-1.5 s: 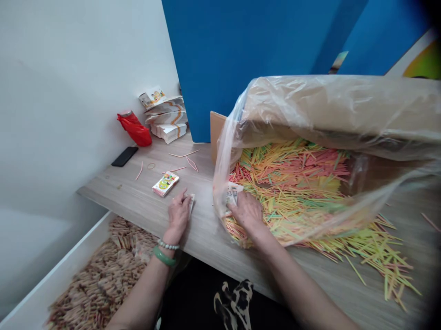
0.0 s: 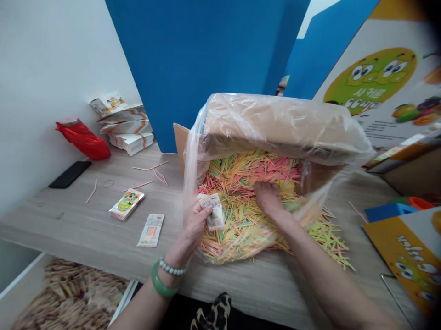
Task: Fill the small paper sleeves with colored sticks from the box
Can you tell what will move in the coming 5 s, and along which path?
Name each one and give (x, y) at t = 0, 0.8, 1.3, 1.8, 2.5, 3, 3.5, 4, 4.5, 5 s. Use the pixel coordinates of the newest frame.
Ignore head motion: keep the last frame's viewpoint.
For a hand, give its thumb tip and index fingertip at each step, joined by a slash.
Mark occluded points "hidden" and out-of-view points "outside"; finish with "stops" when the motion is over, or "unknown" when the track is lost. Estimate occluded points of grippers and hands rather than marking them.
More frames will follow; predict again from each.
small printed sleeve: (214, 212) (235, 204) (238, 206) (240, 212) (217, 213) (223, 212) (224, 221) (222, 223) (223, 216) (225, 216)
bunch of colored sticks: (256, 188) hidden hidden hidden (237, 202) (238, 197) (242, 191) (234, 199) (232, 201) (227, 206)
left hand: (217, 206)/(214, 203) (233, 203)/(238, 199) (236, 203)/(241, 201) (237, 210)/(240, 214) (219, 205)/(219, 207) (224, 208)/(219, 219) (233, 214)/(219, 224) (231, 213)/(226, 222) (225, 203)/(224, 216) (237, 212)/(231, 211)
right hand: (260, 192)/(255, 191) (222, 199)/(217, 200) (225, 206)/(224, 206) (222, 204)/(223, 208) (233, 202)/(232, 201) (241, 194)/(240, 197) (240, 184)/(241, 188) (229, 196)/(231, 200) (227, 200)/(229, 203) (225, 198)/(223, 198)

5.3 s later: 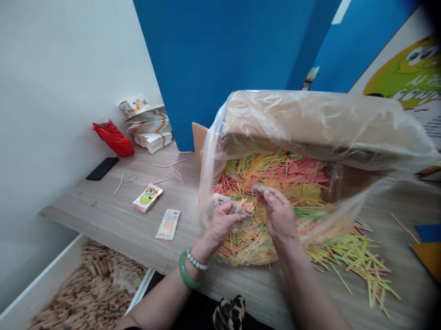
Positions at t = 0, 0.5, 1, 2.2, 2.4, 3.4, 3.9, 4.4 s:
small printed sleeve: (240, 214) (237, 216) (202, 248) (169, 223) stops
small printed sleeve: hidden hidden hidden (220, 209) (222, 213) (262, 252) (263, 256) (274, 262)
bunch of colored sticks: (245, 208) (238, 214) hidden hidden hidden hidden hidden hidden
clear plastic box liner: (308, 148) (308, 148) (308, 148) (308, 148) (308, 148) (279, 147) (278, 146) (269, 152)
left hand: (249, 215)/(245, 209) (242, 222)/(239, 207) (199, 234)/(201, 242) (218, 218)/(223, 217) (220, 214)/(220, 201) (264, 246)/(264, 253) (266, 254)/(268, 262) (268, 254)/(276, 261)
right hand: (261, 195)/(260, 190) (241, 215)/(239, 216) (206, 252)/(206, 255) (224, 212)/(223, 211) (234, 210)/(227, 214) (329, 215)/(320, 216) (371, 217)/(368, 213) (328, 220)/(327, 211)

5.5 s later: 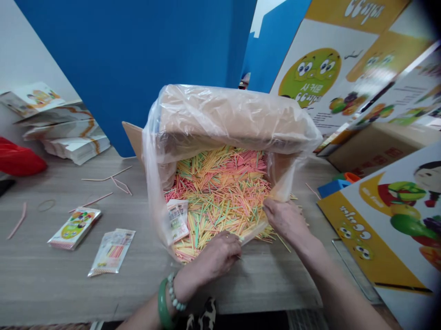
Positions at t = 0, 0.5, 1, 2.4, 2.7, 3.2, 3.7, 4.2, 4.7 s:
small printed sleeve: hidden (220, 243) (195, 251) (225, 212) (232, 214) (194, 207) (214, 227) (196, 222) (199, 221)
bunch of colored sticks: hidden hidden (241, 176) hidden hidden (215, 210) (212, 216) (206, 220) (221, 201)
clear plastic box liner: (229, 145) (245, 135) stops
left hand: (238, 252)/(240, 263) (218, 240)/(226, 243) (196, 248)/(198, 248) (226, 206)/(232, 208) (228, 209)/(230, 212) (197, 205)/(194, 203) (206, 226)/(212, 230) (192, 220)/(192, 226) (195, 223)/(198, 226)
right hand: (263, 206)/(264, 210) (236, 193)/(238, 191) (241, 185)/(238, 185) (210, 210)/(207, 211) (212, 213)/(208, 216) (212, 212)/(211, 210) (210, 214)/(207, 216) (210, 219)/(211, 221) (215, 203)/(214, 205)

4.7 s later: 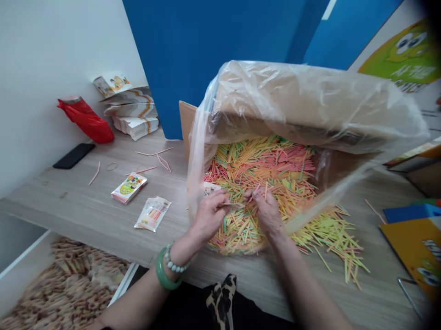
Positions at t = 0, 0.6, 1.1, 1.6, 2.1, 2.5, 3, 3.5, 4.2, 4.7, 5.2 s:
small printed sleeve: (232, 206) (252, 207) (248, 206) (244, 211) (235, 204) (237, 215) (221, 201) (219, 204) (207, 203) (204, 202) (220, 203)
bunch of colored sticks: (258, 192) hidden hidden (243, 199) (243, 198) (244, 205) (235, 213) (250, 193) (235, 191) (240, 195) (248, 190)
left hand: (227, 207)/(231, 211) (251, 207)/(251, 212) (252, 206)/(251, 210) (238, 207)/(243, 208) (230, 204)/(235, 209) (241, 212)/(244, 211) (224, 201)/(224, 196) (222, 206)/(224, 202) (213, 207)/(215, 201) (210, 208)/(212, 203) (225, 204)/(227, 201)

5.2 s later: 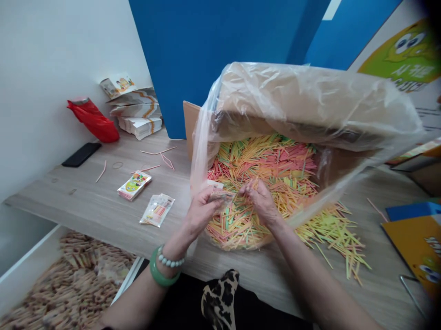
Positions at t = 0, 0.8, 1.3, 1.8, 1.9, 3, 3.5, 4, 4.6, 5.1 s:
small printed sleeve: (223, 199) (221, 196) (221, 198) (224, 202) (225, 200) (231, 205) (231, 206) (226, 205) (216, 211) (165, 209)
bunch of colored sticks: (249, 187) (237, 198) (255, 185) (239, 195) (238, 200) (248, 181) (238, 191) hidden hidden hidden
left hand: (227, 200)/(230, 197) (228, 189)/(225, 193) (228, 191)/(227, 194) (230, 194)/(220, 203) (223, 195)/(220, 202) (239, 201)/(231, 207) (240, 199)/(236, 208) (232, 193)/(235, 197) (219, 204)/(224, 208) (165, 200)/(166, 195)
right hand: (247, 186)/(249, 189) (233, 198)/(233, 202) (253, 179)/(255, 182) (237, 197)/(237, 203) (234, 201)/(235, 207) (254, 168)/(255, 173) (238, 184)/(237, 191) (236, 192)/(228, 187) (216, 215)/(210, 215) (236, 203)/(234, 210)

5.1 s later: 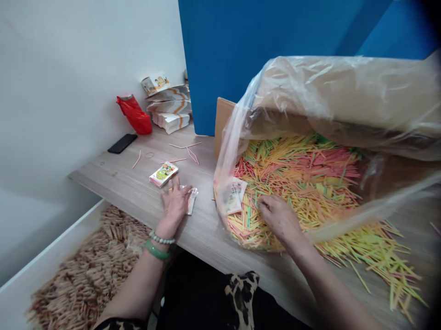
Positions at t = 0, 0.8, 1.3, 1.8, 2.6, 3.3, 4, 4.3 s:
small printed sleeve: (234, 194) (248, 195) (253, 202) (245, 194) (245, 188) (250, 200) (253, 198) (252, 193)
bunch of colored sticks: hidden hidden hidden (293, 182) (259, 195) (266, 195) (277, 191) (275, 190)
left hand: (190, 191)/(190, 187) (255, 196)/(250, 195) (261, 201)/(256, 195) (251, 191)/(248, 196) (251, 182)/(252, 180) (258, 196)/(253, 202) (261, 198)/(259, 193) (262, 196)/(251, 201)
right hand: (261, 203)/(258, 209) (253, 204)/(255, 211) (303, 189)/(298, 188) (291, 181)/(288, 188) (253, 197)/(254, 198) (268, 194)/(265, 196) (283, 184)/(282, 183) (280, 185)/(279, 183)

